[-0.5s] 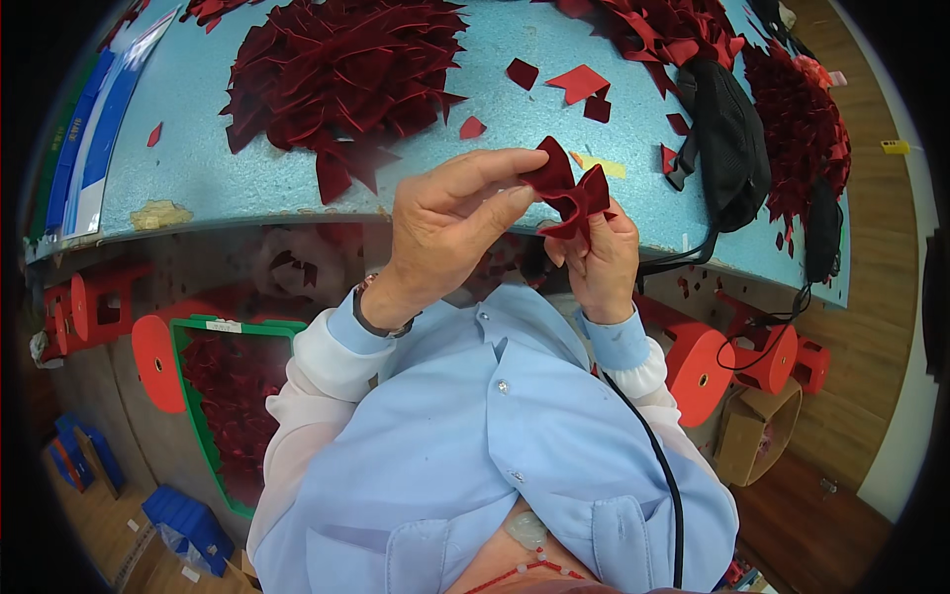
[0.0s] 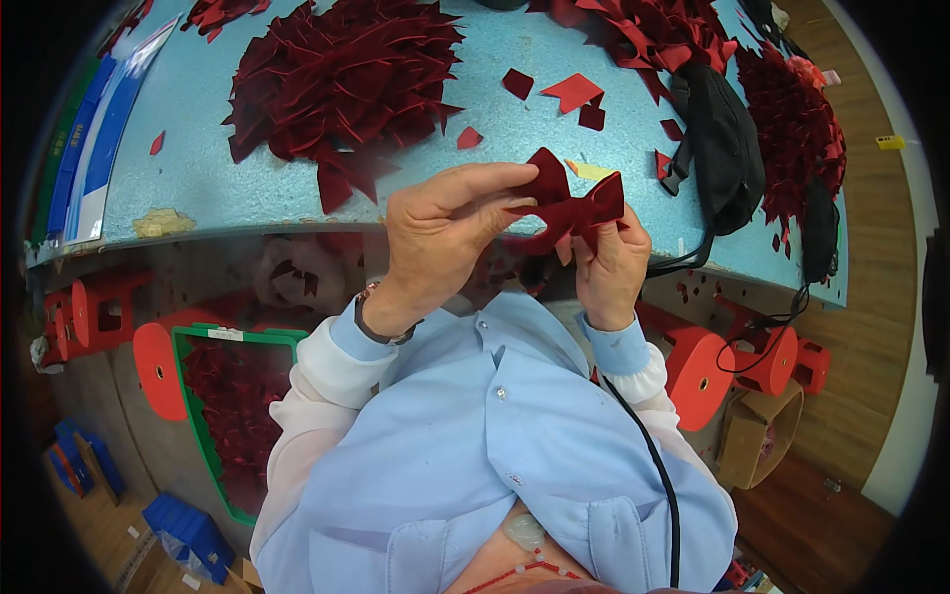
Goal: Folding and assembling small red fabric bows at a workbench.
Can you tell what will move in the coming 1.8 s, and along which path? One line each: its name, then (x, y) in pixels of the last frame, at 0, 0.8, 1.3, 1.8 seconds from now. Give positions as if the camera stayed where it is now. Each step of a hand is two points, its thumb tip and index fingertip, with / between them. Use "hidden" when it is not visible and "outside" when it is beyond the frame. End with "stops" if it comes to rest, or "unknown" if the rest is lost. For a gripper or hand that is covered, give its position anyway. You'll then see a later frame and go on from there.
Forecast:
dark red velvet bow: (568, 205) (554, 189) (564, 230) (558, 234)
left hand: (524, 212)/(529, 171) (523, 172)/(506, 143) (564, 195)/(550, 156) (557, 205)/(535, 151)
right hand: (611, 204)/(583, 201) (620, 219)/(623, 199) (587, 216)/(592, 206) (585, 218)/(584, 206)

